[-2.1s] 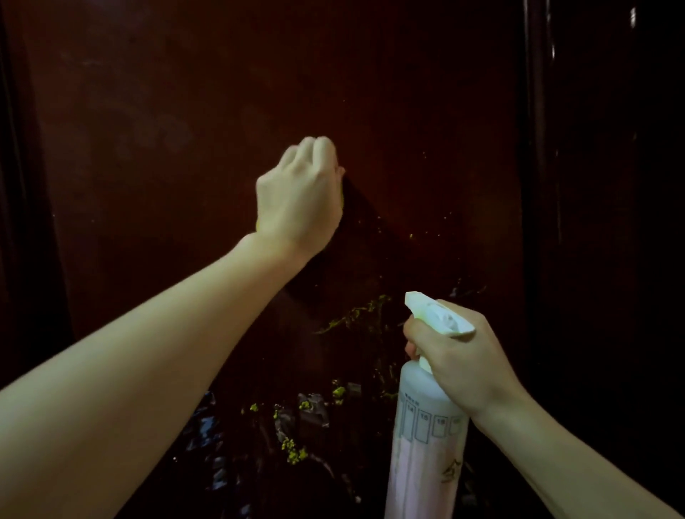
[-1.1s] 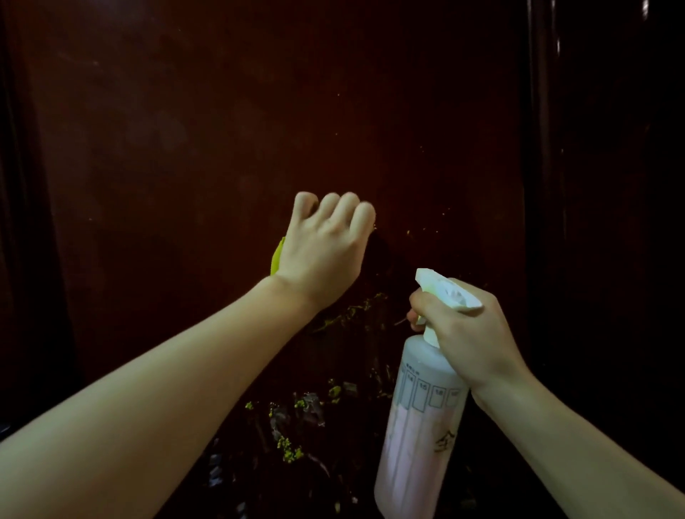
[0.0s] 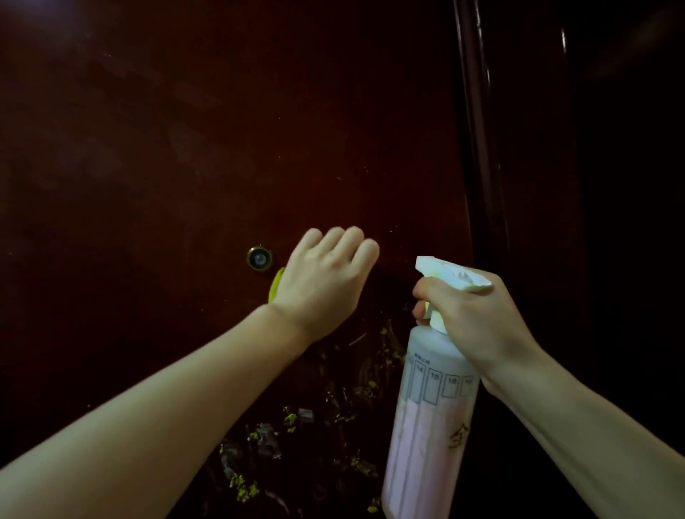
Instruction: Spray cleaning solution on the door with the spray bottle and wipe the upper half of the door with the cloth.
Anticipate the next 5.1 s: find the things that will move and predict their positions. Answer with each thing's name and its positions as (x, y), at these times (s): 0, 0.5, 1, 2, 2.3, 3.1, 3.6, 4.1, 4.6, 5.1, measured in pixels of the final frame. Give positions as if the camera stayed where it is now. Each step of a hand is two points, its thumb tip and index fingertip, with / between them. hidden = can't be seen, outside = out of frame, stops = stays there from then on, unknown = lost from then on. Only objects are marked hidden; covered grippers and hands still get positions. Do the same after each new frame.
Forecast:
spray bottle with pink liquid: (437, 392) (459, 403) (464, 394) (408, 453) (379, 479) (391, 483) (425, 480) (457, 482) (474, 476) (474, 463)
yellow-green cloth: (276, 284) (308, 294) (313, 238) (295, 292) (208, 320) (266, 316) (222, 313) (276, 293) (306, 272) (302, 268)
left hand: (353, 256)/(356, 257) (390, 291)/(395, 290) (392, 213)/(395, 208) (293, 261)/(281, 270) (201, 294)/(189, 309) (259, 281)/(250, 294) (310, 270)/(302, 280) (357, 248)/(353, 254) (387, 233)/(382, 235) (386, 232)/(377, 235)
right hand: (412, 287)/(421, 300) (434, 302)/(444, 320) (439, 297)/(441, 317) (382, 351)/(403, 370) (348, 370)/(374, 397) (365, 376)/(391, 400) (399, 371)/(415, 392) (427, 378)/(449, 401) (441, 374)/(456, 391) (446, 365)/(469, 384)

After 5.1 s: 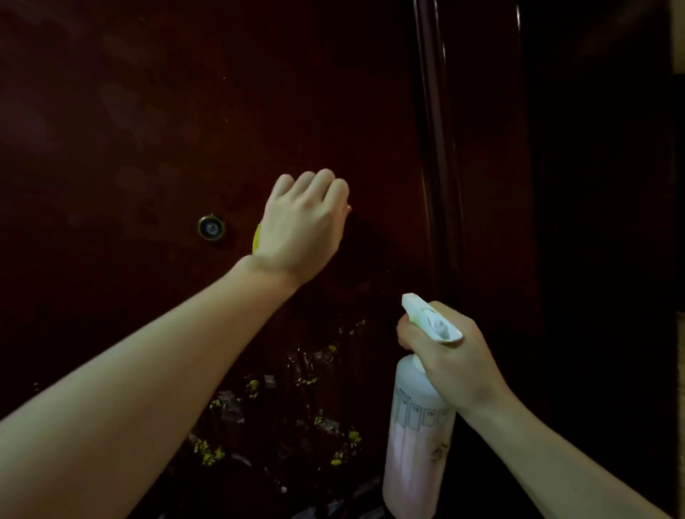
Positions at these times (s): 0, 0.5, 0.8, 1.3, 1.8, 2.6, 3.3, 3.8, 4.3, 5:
spray bottle with pink liquid: (422, 411) (431, 405) (441, 415) (405, 439) (242, 518) outside outside outside outside outside
yellow-green cloth: (257, 238) (279, 263) (297, 287) (233, 320) (25, 431) outside outside (19, 366) (74, 352) (124, 370)
left hand: (342, 199)/(333, 203) (362, 228)/(356, 232) (377, 294)/(374, 294) (325, 299)/(320, 305) outside outside (101, 435)/(87, 460) outside (50, 328)/(45, 347) (113, 356)/(101, 379)
right hand: (399, 326)/(420, 342) (404, 320)/(419, 337) (413, 330)/(430, 346) (371, 348)/(387, 362) (197, 417)/(223, 435) (92, 451)/(122, 472) (114, 450)/(142, 467) (99, 456)/(118, 481) (100, 446)/(128, 466) (182, 446)/(212, 458)

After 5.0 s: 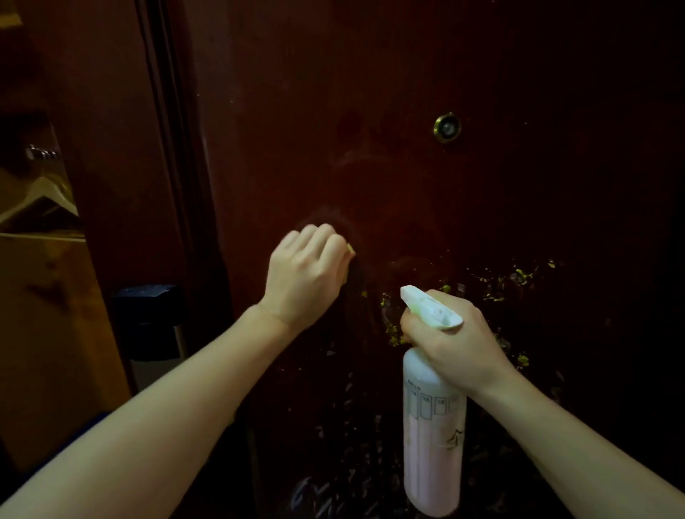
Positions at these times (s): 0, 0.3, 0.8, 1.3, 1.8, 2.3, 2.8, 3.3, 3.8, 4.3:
spray bottle with pink liquid: (433, 402) (452, 413) (468, 409) (494, 417) (506, 413) (496, 414) (499, 418) (523, 411) (542, 400) (545, 403)
yellow-green cloth: (350, 251) (357, 251) (364, 286) (329, 330) (409, 208) (404, 262) (407, 262) (371, 292) (451, 209) (455, 219)
left hand: (344, 237)/(332, 255) (352, 241)/(339, 258) (357, 270)/(344, 286) (401, 314)/(398, 324) (401, 195)/(388, 210) (397, 251)/(384, 268) (401, 251)/(387, 266) (452, 277)/(447, 285) (444, 198)/(430, 212) (446, 210)/(433, 222)
right hand: (406, 320)/(431, 335) (416, 331)/(444, 348) (435, 327)/(459, 346) (462, 335)/(478, 352) (472, 333)/(508, 352) (459, 331)/(482, 350) (467, 329)/(494, 350) (503, 318)/(514, 338) (511, 316)/(544, 340) (525, 316)/(547, 340)

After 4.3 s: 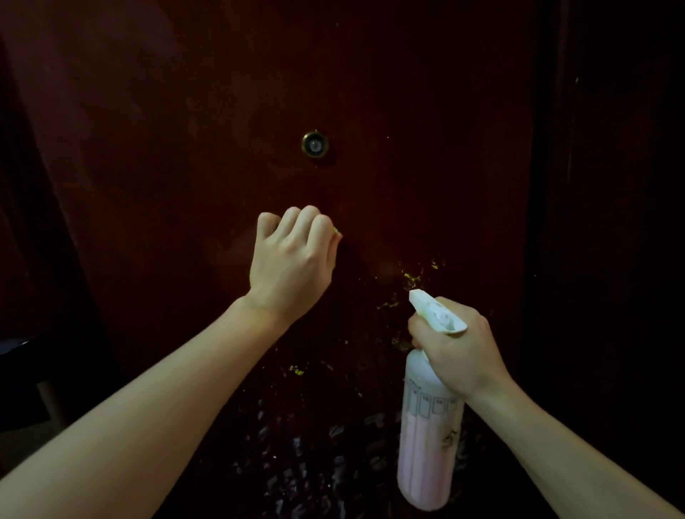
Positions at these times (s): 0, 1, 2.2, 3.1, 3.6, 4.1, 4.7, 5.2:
spray bottle with pink liquid: (432, 401) (452, 402) (471, 389) (461, 403) (388, 452) (299, 507) outside outside
yellow-green cloth: (337, 232) (314, 311) (326, 251) (320, 281) (274, 420) (159, 509) (172, 488) (164, 455)
left hand: (327, 224)/(316, 237) (387, 291)/(385, 298) (406, 199)/(395, 207) (398, 251)/(393, 257) (262, 353)/(261, 368) (138, 431)/(135, 451) (148, 420)/(148, 431) (126, 400)/(128, 413)
right hand: (412, 319)/(432, 339) (429, 322)/(451, 340) (441, 312)/(458, 327) (432, 320)/(446, 337) (349, 373)/(368, 386) (261, 423)/(282, 435) (231, 433)/(244, 448) (234, 432)/(254, 451)

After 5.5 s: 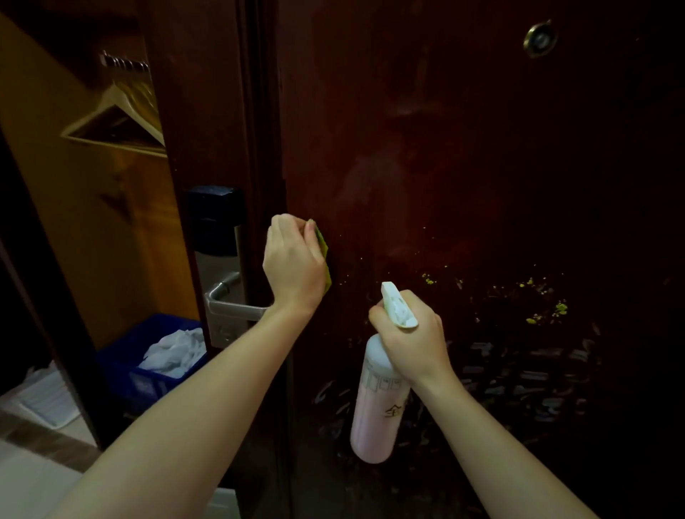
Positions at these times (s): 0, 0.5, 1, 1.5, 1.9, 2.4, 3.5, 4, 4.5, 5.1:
spray bottle with pink liquid: (385, 378) (409, 375) (432, 374) (440, 385) (463, 390) (480, 390) (536, 398) (542, 403) (563, 413) (570, 422)
yellow-green cloth: (324, 259) (349, 247) (374, 235) (401, 222) (360, 285) (379, 213) (389, 266) (421, 232) (426, 249) (462, 288)
left hand: (304, 222)/(304, 231) (364, 289)/(363, 295) (388, 207)/(377, 222) (395, 209)/(383, 222) (430, 293)/(424, 299) (466, 183)/(448, 195) (459, 278)/(454, 285) (512, 213)/(493, 222) (515, 237)/(494, 245) (545, 298)/(538, 305)
right hand: (374, 307)/(382, 321) (392, 307)/(408, 324) (424, 308)/(437, 326) (434, 316)/(455, 338) (461, 322)/(464, 335) (472, 324)/(493, 347) (531, 320)/(554, 348) (542, 332)/(571, 359) (555, 340)/(579, 365) (568, 351)/(590, 374)

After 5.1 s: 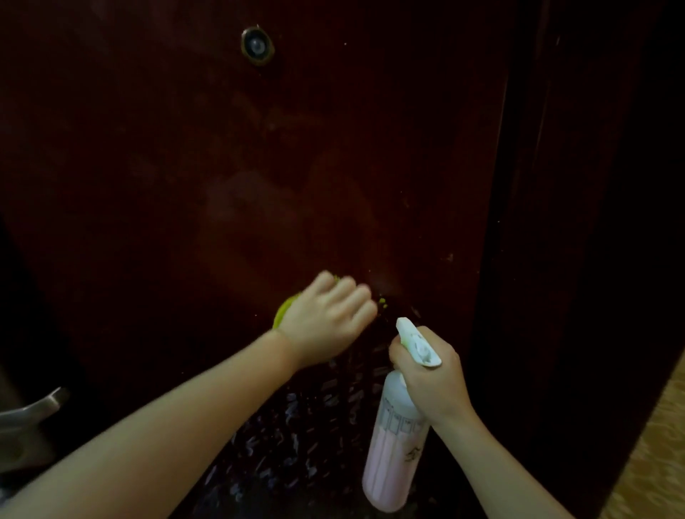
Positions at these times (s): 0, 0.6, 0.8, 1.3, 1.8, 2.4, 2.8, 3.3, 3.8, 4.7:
spray bottle with pink liquid: (401, 417) (408, 418) (407, 412) (412, 421) (414, 423) (435, 411) (462, 390) (463, 401) (443, 425) (292, 473)
yellow-green cloth: (284, 310) (271, 227) (282, 284) (280, 273) (302, 317) (308, 252) (325, 324) (386, 266) (320, 323) (184, 442)
left hand: (362, 300)/(359, 308) (361, 190)/(348, 200) (368, 260)/(357, 268) (366, 247)/(352, 258) (377, 321)/(370, 329) (394, 220)/(381, 229) (397, 340)/(394, 341) (460, 272)/(459, 273) (384, 281)/(376, 293) (144, 389)/(148, 398)
right hand: (393, 345)/(408, 364) (389, 343)/(412, 362) (384, 342)/(399, 357) (383, 348)/(397, 364) (389, 351)/(405, 369) (417, 338)/(441, 360) (450, 317)/(476, 341) (450, 330)/(471, 350) (422, 355)/(444, 376) (256, 411)/(267, 425)

